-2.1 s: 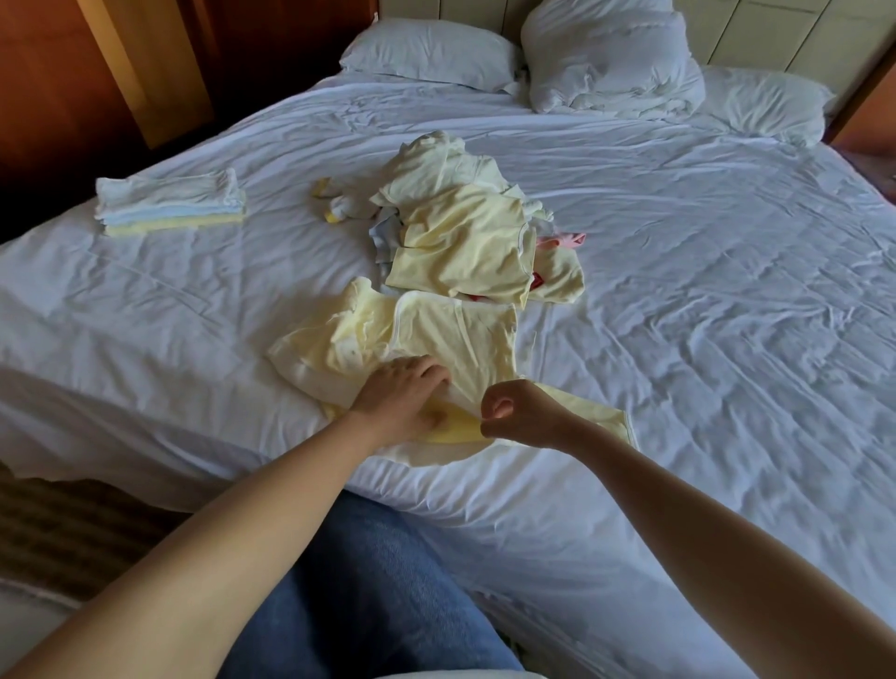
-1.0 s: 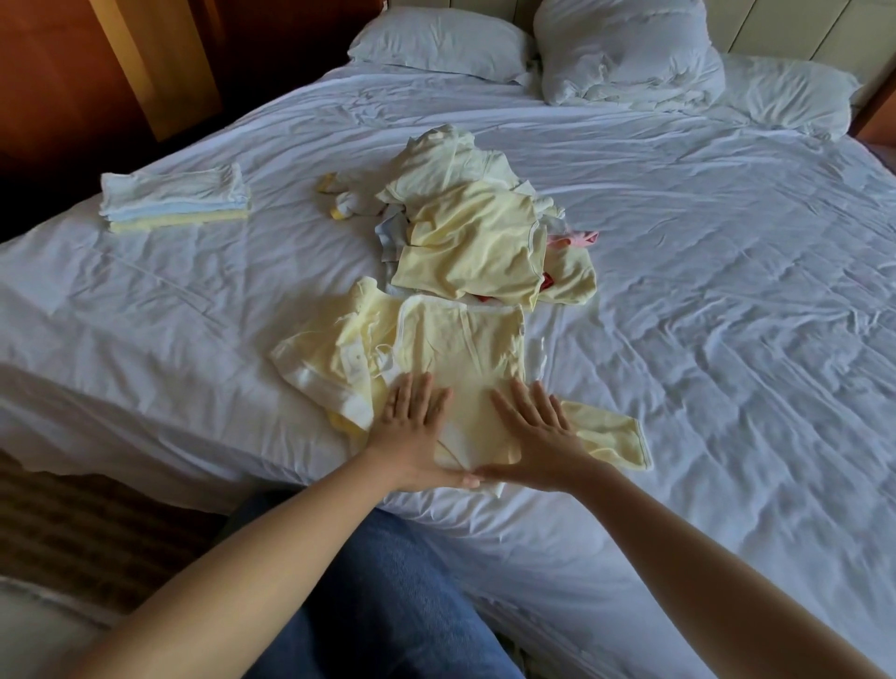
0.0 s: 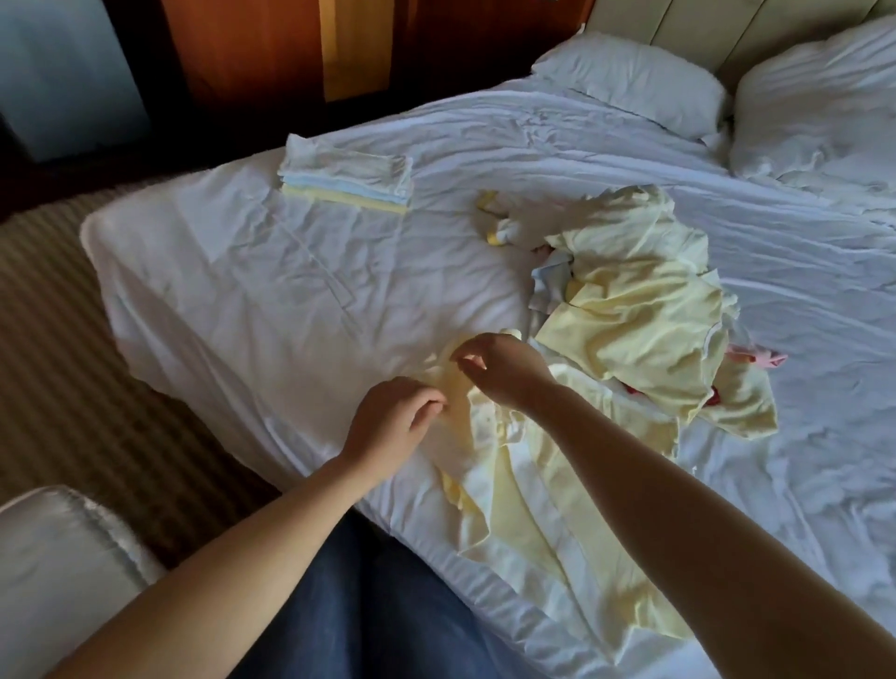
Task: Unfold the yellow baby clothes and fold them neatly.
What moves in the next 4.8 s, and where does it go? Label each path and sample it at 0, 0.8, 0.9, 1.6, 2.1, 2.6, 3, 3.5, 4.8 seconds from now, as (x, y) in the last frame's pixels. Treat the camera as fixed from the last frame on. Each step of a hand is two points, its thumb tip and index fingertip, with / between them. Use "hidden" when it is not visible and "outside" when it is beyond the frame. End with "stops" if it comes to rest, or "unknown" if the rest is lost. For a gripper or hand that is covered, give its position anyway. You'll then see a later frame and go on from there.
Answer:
yellow baby wrap top with white trim: (539, 476) (541, 476) (552, 477) (595, 502) (597, 493) (590, 472) (571, 487) (558, 485) (549, 494)
left hand: (433, 404)/(443, 403) (429, 408)/(431, 362) (423, 394)/(425, 364) (623, 456)/(614, 444) (607, 551)/(577, 507) (603, 517)/(599, 515) (553, 417)/(573, 397) (564, 425)/(553, 375) (435, 463)/(449, 436)
right hand: (462, 356)/(451, 353) (460, 348)/(449, 346) (469, 337)/(458, 336) (656, 423)/(632, 392) (626, 422)/(645, 398) (652, 416)/(653, 399) (628, 420)/(615, 389) (595, 439)/(621, 403) (448, 385)/(430, 365)

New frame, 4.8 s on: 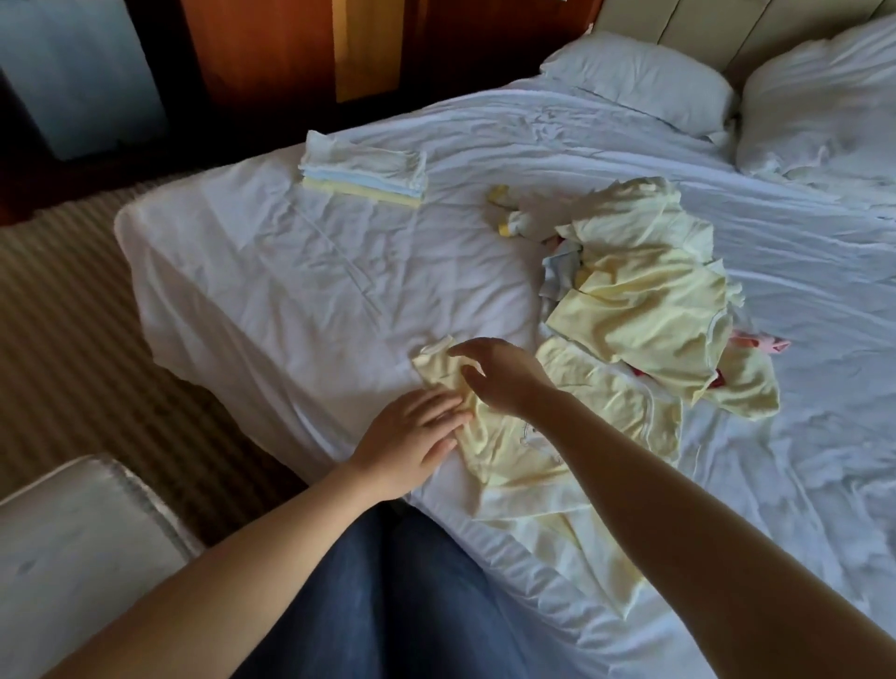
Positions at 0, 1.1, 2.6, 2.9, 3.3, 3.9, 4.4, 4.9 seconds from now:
yellow baby wrap top with white trim: (560, 465) (566, 463) (586, 462) (582, 457) (606, 472) (604, 475) (622, 483) (605, 476)
left hand: (452, 435)/(465, 412) (466, 406)/(450, 407) (564, 487)/(564, 430) (550, 486)/(543, 416) (621, 520)/(612, 446) (742, 628)/(728, 550) (795, 511)/(778, 529) (579, 437)/(571, 441)
right hand: (465, 363)/(447, 345) (473, 326)/(467, 325) (591, 497)/(593, 448) (585, 498)/(596, 450) (675, 542)/(676, 484) (751, 590)/(765, 586) (807, 514)/(757, 517) (666, 494)/(649, 464)

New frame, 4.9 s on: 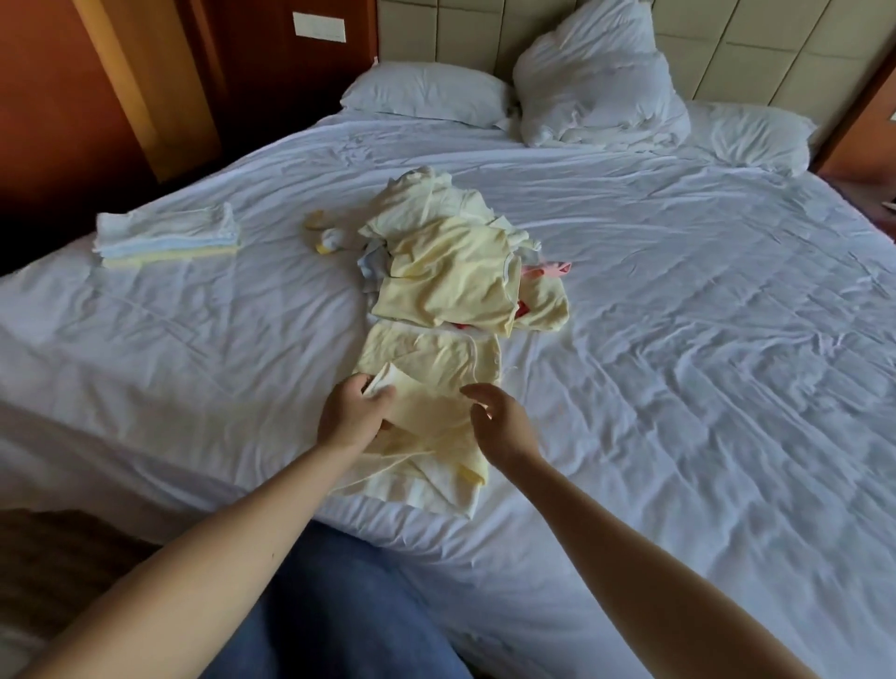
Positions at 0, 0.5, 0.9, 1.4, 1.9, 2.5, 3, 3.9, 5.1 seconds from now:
yellow baby wrap top with white trim: (427, 413) (421, 408) (415, 406) (411, 415) (412, 416) (412, 413) (419, 387) (424, 390) (301, 334)
left hand: (392, 389)/(391, 396) (381, 427)/(406, 398) (388, 432)/(395, 395) (358, 486)/(372, 431) (336, 469)/(356, 448) (335, 389)/(321, 419) (365, 321)/(360, 336) (413, 401)/(403, 360) (236, 321)/(242, 304)
right hand: (476, 407)/(461, 390) (440, 421)/(431, 401) (434, 443)/(439, 401) (446, 498)/(440, 447) (462, 492)/(451, 474) (485, 404)/(483, 407) (490, 345)/(488, 350) (438, 394)/(450, 361) (356, 328)/(357, 295)

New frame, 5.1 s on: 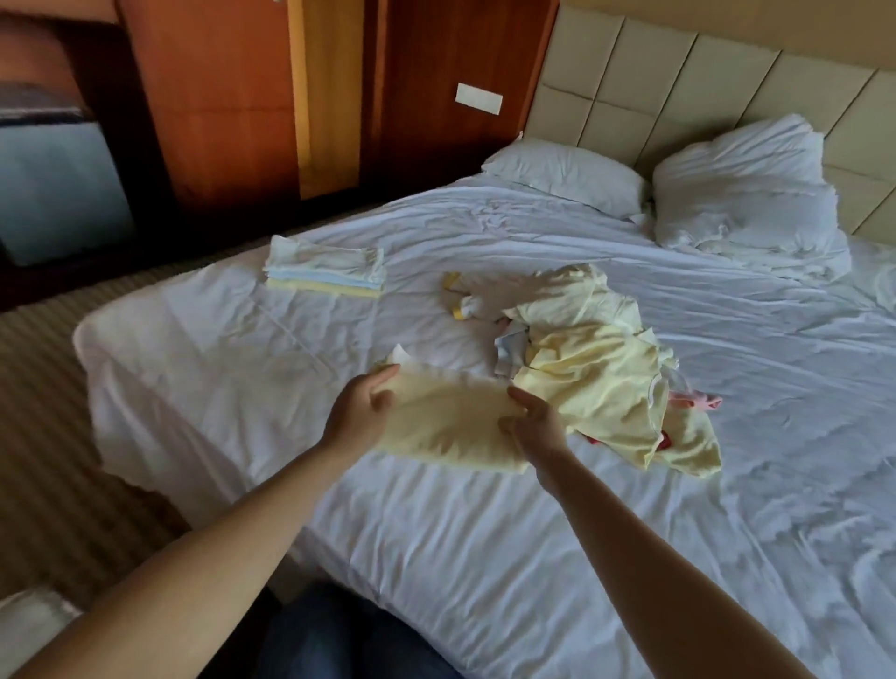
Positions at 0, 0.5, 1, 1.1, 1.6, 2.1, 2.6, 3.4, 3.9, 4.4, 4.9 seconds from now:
yellow baby wrap top with white trim: (448, 417) (318, 306) (309, 318) (308, 320) (303, 312) stops
yellow buttoned baby shirt: (595, 385) (595, 385) (595, 385) (595, 385) (595, 385) (595, 385) (595, 385) (585, 394) (580, 470) (542, 501) (529, 490)
left hand: (393, 390)/(397, 369) (258, 286)/(263, 263) (261, 309)/(265, 298) (260, 311)/(264, 296) (297, 330)/(286, 308) (426, 347)/(425, 310) (568, 357)/(569, 328) (583, 361)/(581, 343) (540, 450)/(519, 453) (534, 510)/(537, 459) (562, 510)/(575, 492)
right hand: (505, 427)/(508, 389) (360, 304)/(370, 277) (352, 322)/(355, 300) (349, 321)/(354, 306) (331, 337)/(332, 308) (462, 369)/(461, 327) (609, 370)/(608, 338) (600, 358)/(597, 349) (551, 459)/(560, 448) (589, 523)/(577, 499) (600, 579)/(590, 534)

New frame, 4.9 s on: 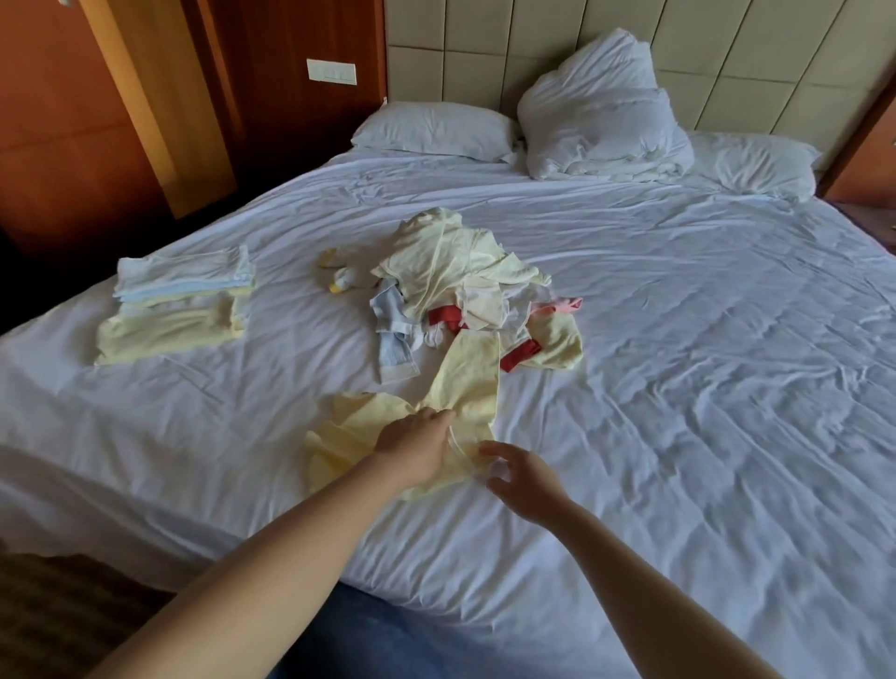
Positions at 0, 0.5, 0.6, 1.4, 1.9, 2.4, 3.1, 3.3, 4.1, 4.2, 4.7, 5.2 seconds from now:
yellow buttoned baby shirt: (427, 427) (429, 430) (427, 425) (425, 374) (440, 348) (440, 345) (421, 420) (419, 428) (414, 433) (410, 432) (417, 434) (418, 433)
left hand: (440, 431)/(453, 413) (408, 407)/(412, 401) (395, 394)/(401, 385) (369, 287)/(368, 291) (347, 250)/(333, 270) (349, 262)/(341, 274) (331, 469)/(326, 480) (316, 479)/(317, 491) (492, 505)/(501, 503) (496, 506)/(499, 504) (518, 501)/(514, 502) (515, 499)/(516, 442)
right hand: (489, 478)/(478, 445) (481, 463)/(478, 451) (479, 443)/(479, 445) (526, 333)/(521, 340) (553, 271)/(570, 294) (552, 268)/(543, 277) (496, 462)/(494, 470) (501, 488)/(496, 497) (560, 473)/(546, 467) (572, 475)/(558, 460) (587, 476)/(599, 471) (595, 460)/(595, 429)

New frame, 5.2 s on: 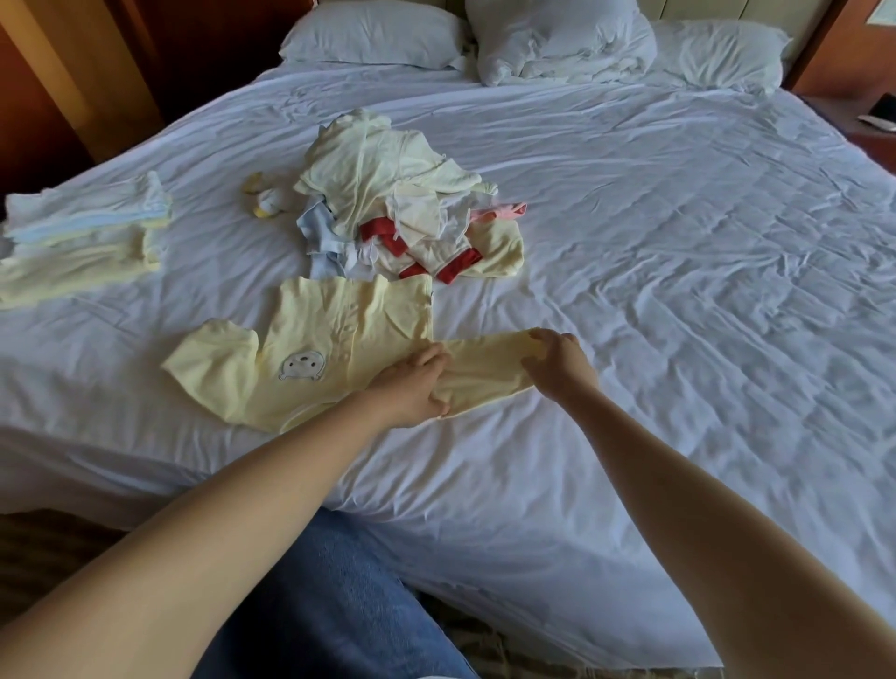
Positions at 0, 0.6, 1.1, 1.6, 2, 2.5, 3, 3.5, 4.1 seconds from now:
yellow buttoned baby shirt: (350, 350) (350, 342) (341, 351) (339, 347) (336, 344) (326, 346) (310, 354) (302, 359) (291, 368)
left hand: (449, 402)/(450, 349) (454, 371)/(453, 346) (327, 333)/(326, 314) (308, 361)/(320, 333) (334, 388)/(333, 350) (314, 422)/(322, 375) (229, 434)/(232, 397) (219, 433)/(230, 403) (222, 402)/(189, 390)
right hand: (530, 359)/(532, 330) (511, 326)/(513, 294) (408, 331)/(392, 317) (386, 381)/(380, 355) (372, 388)/(376, 349) (369, 397)/(368, 367) (213, 356)/(183, 338) (184, 353)/(194, 366) (208, 326)/(191, 329)

